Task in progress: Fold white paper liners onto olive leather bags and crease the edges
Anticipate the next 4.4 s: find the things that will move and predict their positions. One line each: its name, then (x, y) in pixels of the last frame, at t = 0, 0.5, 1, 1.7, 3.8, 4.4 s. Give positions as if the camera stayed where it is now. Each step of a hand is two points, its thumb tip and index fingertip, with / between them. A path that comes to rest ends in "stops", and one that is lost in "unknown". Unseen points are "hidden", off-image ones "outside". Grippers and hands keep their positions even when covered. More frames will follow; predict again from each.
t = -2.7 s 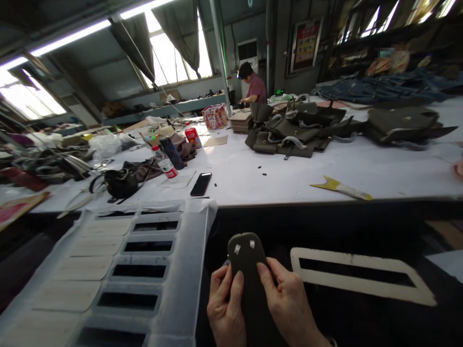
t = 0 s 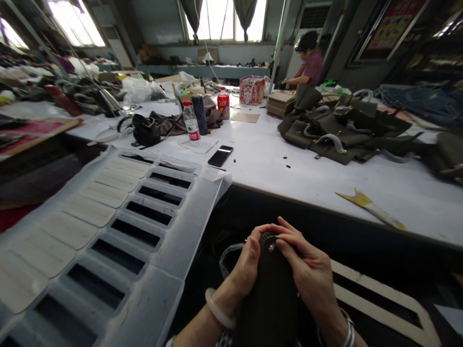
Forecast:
olive leather bag: (269, 294) (271, 291) (260, 282) (264, 288) (243, 279) (252, 271)
left hand: (251, 234)/(275, 228) (272, 245)/(271, 229) (250, 235)/(252, 228) (257, 270)/(250, 249) (232, 286)/(209, 250) (238, 262)/(231, 243)
right hand: (279, 241)/(273, 240) (276, 232)/(272, 223) (271, 268)/(275, 257) (277, 262)/(277, 256) (256, 273)/(254, 259) (264, 256)/(262, 260)

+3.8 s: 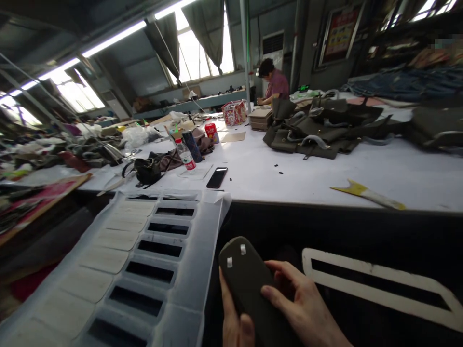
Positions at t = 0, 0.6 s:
olive leather bag: (253, 294) (259, 284)
left hand: (242, 302)/(218, 272) (244, 278)/(236, 260)
right hand: (263, 285)/(261, 272) (265, 265)/(266, 270)

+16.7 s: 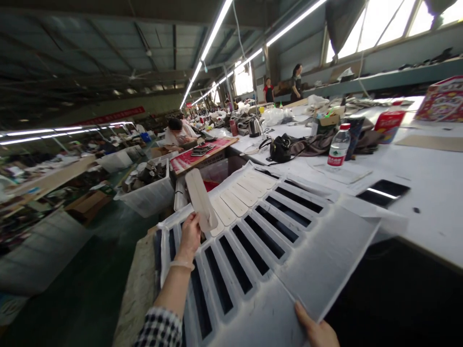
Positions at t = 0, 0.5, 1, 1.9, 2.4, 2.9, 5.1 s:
olive leather bag: (203, 220) (348, 242) hidden hidden hidden hidden hidden
white paper liner: (200, 200) (409, 269) hidden hidden hidden hidden hidden
left hand: (199, 209)/(202, 210) (371, 313)/(381, 314) unknown

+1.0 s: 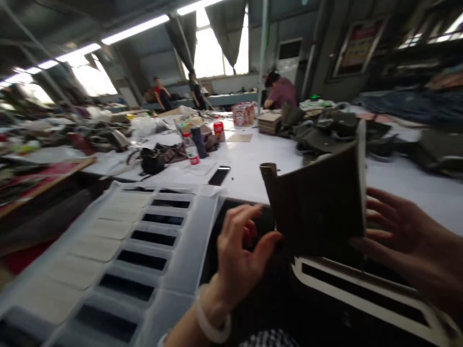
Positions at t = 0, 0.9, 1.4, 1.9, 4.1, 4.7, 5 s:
olive leather bag: (318, 207) (361, 271) (338, 295) (337, 300) (350, 298) (351, 299) (353, 302)
white paper liner: (362, 178) (394, 253) (359, 280) (353, 285) (378, 298) (369, 291) (372, 296)
left hand: (281, 241)/(264, 205) (319, 257)/(317, 251) (285, 253)/(289, 253) (286, 257)/(300, 264) (306, 262)/(310, 259) (313, 262)/(309, 257) (311, 261)/(308, 256)
right hand: (364, 240)/(372, 192) (416, 288)/(419, 242) (399, 306)/(373, 266) (389, 313)/(362, 278) (326, 277)/(327, 284) (346, 264)/(342, 262) (349, 264)/(342, 261)

